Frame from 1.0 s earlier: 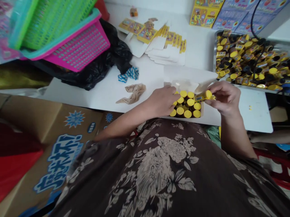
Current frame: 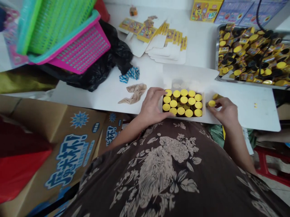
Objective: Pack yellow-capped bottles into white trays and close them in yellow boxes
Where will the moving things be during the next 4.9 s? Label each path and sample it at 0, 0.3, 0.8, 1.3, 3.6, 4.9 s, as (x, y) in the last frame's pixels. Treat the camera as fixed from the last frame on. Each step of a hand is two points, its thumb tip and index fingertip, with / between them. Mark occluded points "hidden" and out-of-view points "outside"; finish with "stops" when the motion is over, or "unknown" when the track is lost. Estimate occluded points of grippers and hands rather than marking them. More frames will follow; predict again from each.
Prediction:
yellow box filled with bottles: (183, 102) (183, 102) (183, 108) (183, 105) (186, 107) (180, 95)
left hand: (174, 115)/(167, 94) (159, 92)/(168, 83) (157, 94)/(170, 92) (165, 98)/(167, 90) (179, 109)/(181, 98) (172, 108)/(171, 87)
right hand: (207, 105)/(213, 105) (214, 100)/(213, 95) (205, 96)/(195, 100) (204, 97)/(192, 93) (185, 118)/(178, 100) (171, 104)/(165, 96)

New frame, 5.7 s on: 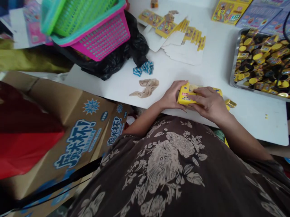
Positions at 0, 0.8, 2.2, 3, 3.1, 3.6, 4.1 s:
left hand: (184, 113)/(189, 79) (183, 113)/(187, 78) (185, 113)/(186, 79) (187, 109)/(189, 86) (186, 109)/(190, 89) (185, 111)/(189, 87) (186, 111)/(187, 86)
right hand: (190, 103)/(184, 97) (193, 102)/(187, 97) (188, 102)/(186, 101) (183, 99)/(182, 105) (188, 101)/(185, 103) (204, 106)/(201, 98) (204, 106)/(202, 96)

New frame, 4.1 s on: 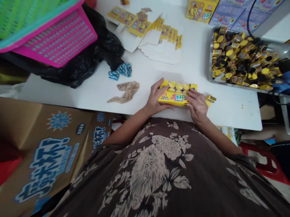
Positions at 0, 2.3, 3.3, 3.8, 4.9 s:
yellow box filled with bottles: (178, 94) (178, 84) (179, 84) (178, 83) (185, 82)
left hand: (171, 112)/(168, 86) (176, 92)/(178, 95) (179, 93)/(178, 95) (178, 92)/(178, 94) (181, 94)/(180, 96)
right hand: (187, 105)/(184, 95) outside outside outside unknown

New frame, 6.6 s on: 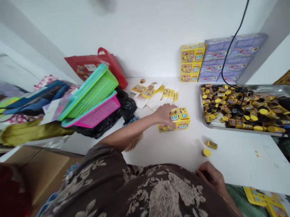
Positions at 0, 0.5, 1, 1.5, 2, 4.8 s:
yellow box filled with bottles: (175, 119) (170, 71) (171, 75) stops
left hand: (174, 126)/(177, 109) (177, 82)/(173, 69) (175, 79)/(173, 73) (203, 125)/(198, 125) (177, 117)/(176, 115) (175, 92)/(172, 88)
right hand: (197, 169)/(198, 173) (195, 176)/(196, 174) (202, 165)/(196, 170) (201, 166)/(202, 169) (232, 159)/(233, 164) (229, 161)/(230, 164)

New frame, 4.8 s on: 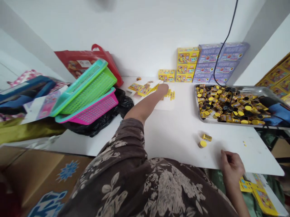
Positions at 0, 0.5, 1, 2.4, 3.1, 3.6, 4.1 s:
empty yellow window carton: (154, 88) (160, 90) (163, 123) (161, 175) (172, 151) (174, 154) (181, 153)
left hand: (172, 91)/(169, 87) (157, 84)/(163, 81) (152, 121)/(152, 114) (155, 193)/(141, 166) (168, 146)/(157, 136) (156, 155)/(154, 157) (167, 156)/(164, 144)
right hand: (222, 149)/(223, 154) (227, 147)/(229, 150) (189, 112)/(189, 106) (178, 192)/(177, 202) (178, 141)/(182, 138) (187, 159)/(180, 155) (192, 153)/(193, 142)

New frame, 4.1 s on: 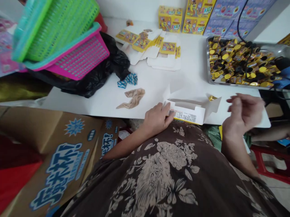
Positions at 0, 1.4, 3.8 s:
empty yellow window carton: (187, 111) (184, 111) (173, 91)
left hand: (173, 113)/(169, 104) (169, 104)/(175, 98) (166, 84)/(156, 84)
right hand: (200, 109)/(202, 99) (194, 108)/(194, 105) (189, 105)/(187, 95)

